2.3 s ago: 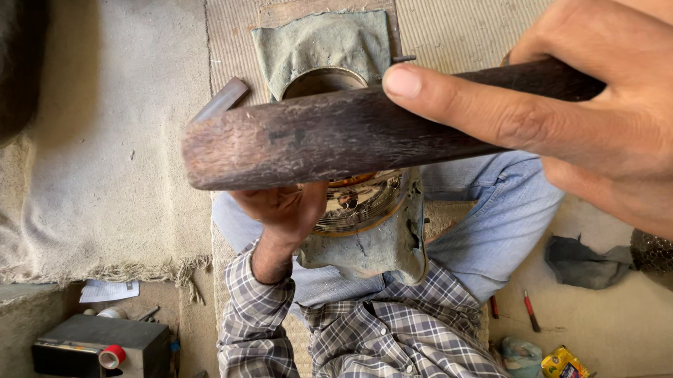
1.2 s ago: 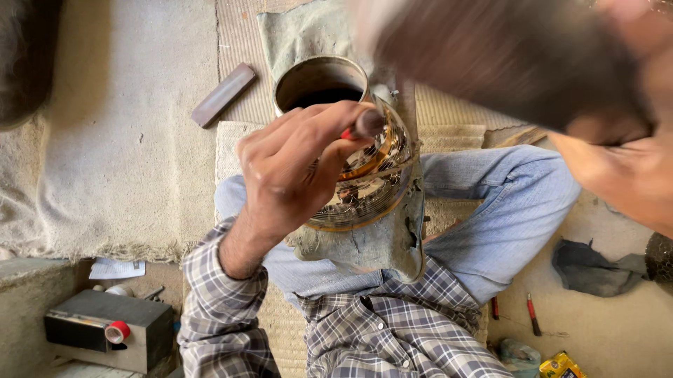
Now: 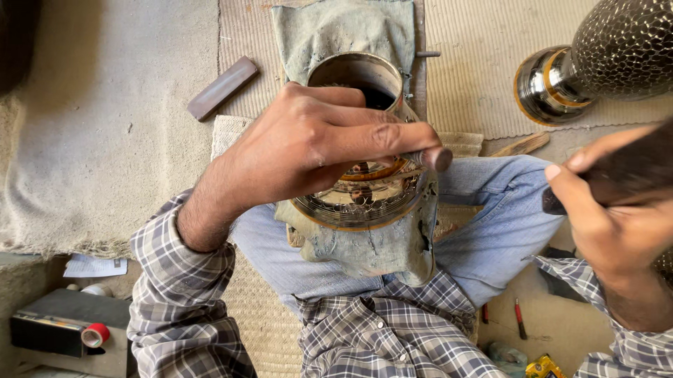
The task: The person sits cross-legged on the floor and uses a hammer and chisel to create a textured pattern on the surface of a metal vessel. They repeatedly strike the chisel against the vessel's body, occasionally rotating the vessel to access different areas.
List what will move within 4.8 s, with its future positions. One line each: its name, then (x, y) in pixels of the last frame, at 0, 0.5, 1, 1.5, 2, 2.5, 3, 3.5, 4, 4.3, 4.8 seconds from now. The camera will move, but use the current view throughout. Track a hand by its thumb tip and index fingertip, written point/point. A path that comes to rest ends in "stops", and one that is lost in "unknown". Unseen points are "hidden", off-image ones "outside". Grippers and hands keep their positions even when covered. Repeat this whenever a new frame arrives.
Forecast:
dark wooden mallet stick: (626, 173) (638, 79) (351, 68) (380, 95) (351, 59) (510, 89) (636, 124) (563, 100) (511, 92) (374, 86) (406, 100)
small chisel with red band: (429, 160) (385, 133) hidden hidden hidden (424, 123) (459, 142) (387, 101) (372, 142) hidden hidden
left hand: (378, 162)/(417, 141) (363, 129)/(379, 108) (348, 155)/(317, 139) (346, 151)/(294, 116) (355, 151)/(334, 134) (405, 131)/(419, 112) (387, 157)/(469, 109) (389, 130)/(409, 101) (372, 142)/(377, 135) (350, 154)/(330, 147) (333, 170)/(289, 154)
right hand: (556, 172)/(591, 159) (597, 134)/(633, 63) (535, 109)/(486, 22) (523, 113)/(438, 25) (544, 109)/(548, 21) (562, 147)/(577, 117) (559, 160)/(580, 160) (564, 164)/(635, 92) (588, 127)/(597, 96) (524, 105)/(498, 45) (501, 111)/(428, 28)

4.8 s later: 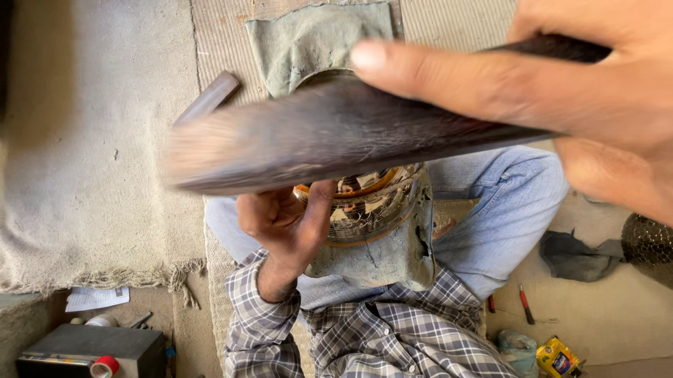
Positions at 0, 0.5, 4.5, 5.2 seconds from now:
dark wooden mallet stick: (368, 131) (324, 131) (565, 203) (565, 203)
left hand: (318, 183)/(274, 174) (324, 190)/(249, 175) outside outside
right hand: (458, 133)/(379, 69) (498, 127)/(364, 81) outside outside

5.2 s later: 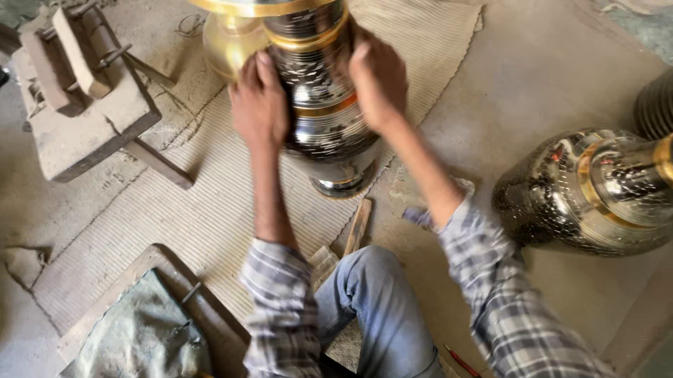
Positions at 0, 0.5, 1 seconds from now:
left hand: (268, 55)/(258, 52) (259, 12)/(262, 7) (242, 63)/(252, 83)
right hand: (362, 44)/(355, 20) (343, 105)/(370, 58) (392, 24)/outside

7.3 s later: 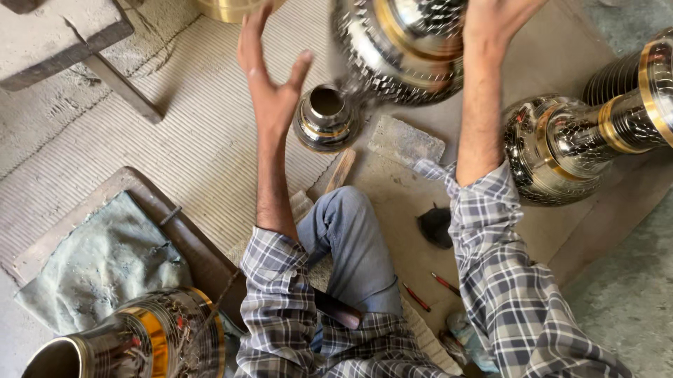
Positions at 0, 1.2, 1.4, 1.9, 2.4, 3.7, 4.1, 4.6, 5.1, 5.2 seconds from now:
engraved metal vessel with gold band: (137, 338) (137, 338) (137, 338) (130, 358) (202, 162) (246, 222) stops
smooth metal vessel with gold band: (326, 118) (326, 118) (326, 118) (318, 126) (338, 87) (116, 312) (122, 342) (121, 350) stops
large dark patterned vase: (408, 42) (460, 66) (401, 118) stops
thin braided rope: (219, 301) (219, 301) (219, 301) (219, 301) (219, 301) (221, 352) (224, 337) (215, 341) (141, 281) (140, 282)
left hand: (321, 47)/outside outside/(402, 362) outside (124, 364)/(98, 370) (201, 126)/(192, 120) outside/(212, 356) (213, 374)/(213, 352) outside/(200, 358) (109, 314)/(100, 308) (110, 315)/(98, 305)
right hand: outside (477, 3)/(562, 0) (340, 89)/(357, 54) (319, 119)/(320, 110) (363, 81)/(366, 61) (146, 283)/(125, 274) (140, 321)/(108, 317) (222, 342)/(217, 335) (154, 283)/(171, 270) (147, 290)/(153, 265)

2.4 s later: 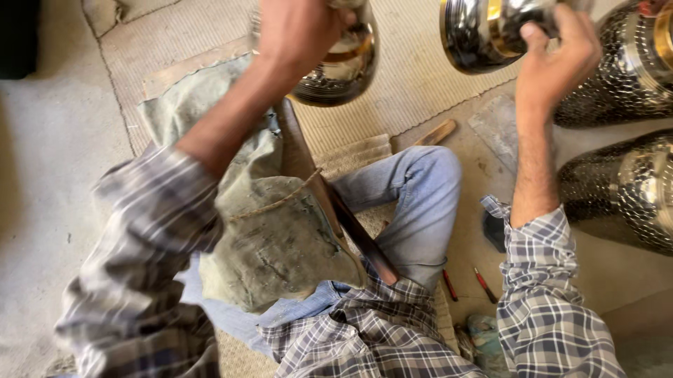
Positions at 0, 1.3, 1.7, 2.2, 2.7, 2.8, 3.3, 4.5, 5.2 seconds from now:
engraved metal vessel with gold band: (331, 53) (335, 130) stops
smooth metal vessel with gold band: (494, 29) (229, 140) (219, 173) stops
thin braided rope: (276, 204) (275, 235) (286, 220) (274, 222) (238, 136) (236, 137) (205, 137) stops
left hand: (350, 12)/(345, 3) (257, 252)/(273, 231) (271, 244)/(284, 222) (252, 242)/(269, 223) (217, 144)/(217, 132) (215, 147)/(215, 129) (196, 139)/(190, 132) (172, 151)/(202, 133) (186, 183)/(183, 184)
right hand: (527, 31)/(547, 6) (258, 130)/(249, 110) (235, 166)/(214, 147) (287, 222)/(287, 213) (262, 135)/(274, 135) (253, 139)/(261, 123) (228, 134)/(218, 119) (264, 130)/(260, 108) (274, 154)/(279, 122)

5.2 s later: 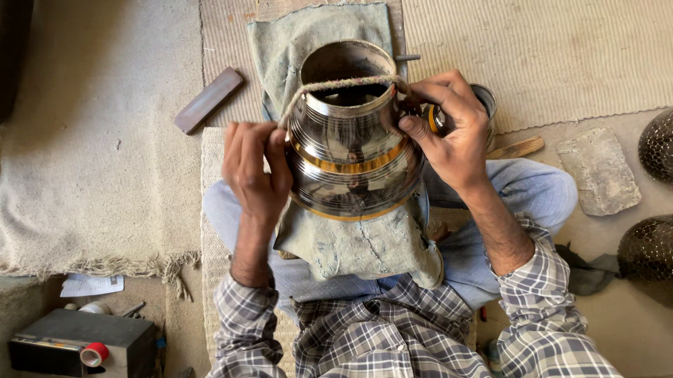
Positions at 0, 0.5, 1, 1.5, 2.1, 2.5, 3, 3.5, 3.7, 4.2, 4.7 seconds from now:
dark wooden mallet stick: hidden hidden hidden hidden (431, 232) (547, 147) (522, 93) (519, 76) (569, 69) (481, 144) (440, 121)
small chisel with red band: hidden hidden hidden (210, 295) (209, 225) (280, 198) (358, 158) (367, 154) (371, 156) (392, 163) (358, 168)
left hand: (285, 128)/(278, 128) (273, 138)/(277, 122) (272, 278)/(241, 264) (212, 284)/(211, 283) (229, 229)/(209, 220) (302, 211)/(273, 187) (368, 173)/(349, 130) (371, 172)/(364, 121) (375, 175)/(369, 124) (383, 175)/(399, 127) (363, 176)/(349, 140)
right hand: (399, 125)/(409, 91) (469, 141)/(469, 135) (447, 198)/(457, 175) (450, 143)/(465, 117) (419, 248)/(423, 209) (493, 231)/(523, 185) (498, 202)/(519, 165) (514, 182)/(542, 85) (528, 163)/(535, 100) (533, 184)/(544, 105) (528, 154)/(493, 69)

